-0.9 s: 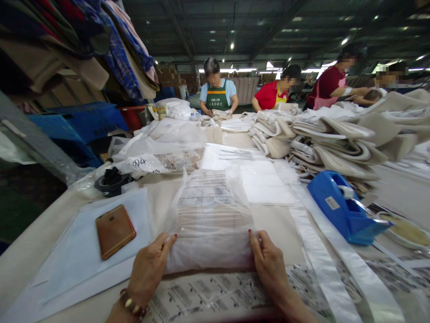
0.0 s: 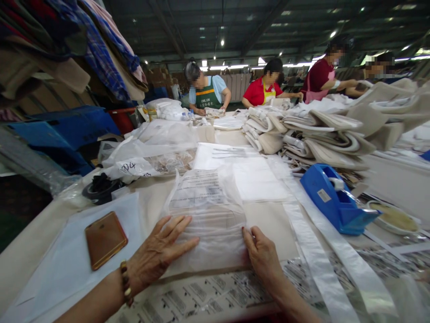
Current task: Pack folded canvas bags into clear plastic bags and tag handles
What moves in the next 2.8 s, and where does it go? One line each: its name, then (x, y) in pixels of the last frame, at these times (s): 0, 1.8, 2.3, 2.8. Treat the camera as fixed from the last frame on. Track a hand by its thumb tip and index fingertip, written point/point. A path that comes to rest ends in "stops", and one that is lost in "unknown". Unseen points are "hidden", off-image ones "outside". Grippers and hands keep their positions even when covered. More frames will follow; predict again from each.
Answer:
right hand: (244, 229)/(250, 244) (397, 220)/(386, 225) (381, 243)/(383, 249) (228, 237)/(232, 241)

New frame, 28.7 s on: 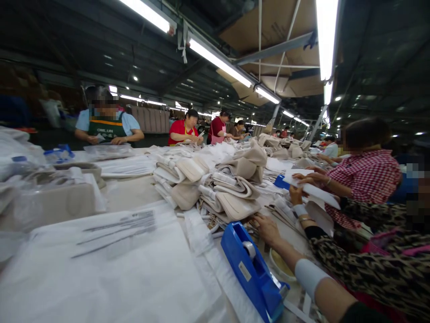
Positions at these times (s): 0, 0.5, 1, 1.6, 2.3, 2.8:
paper hang tag with string: hidden (263, 214) (212, 255) (155, 321) outside outside
right hand: (253, 222)/(253, 219) (265, 220)/(263, 223) (220, 252)/(220, 254) (169, 310)/(171, 312) outside outside

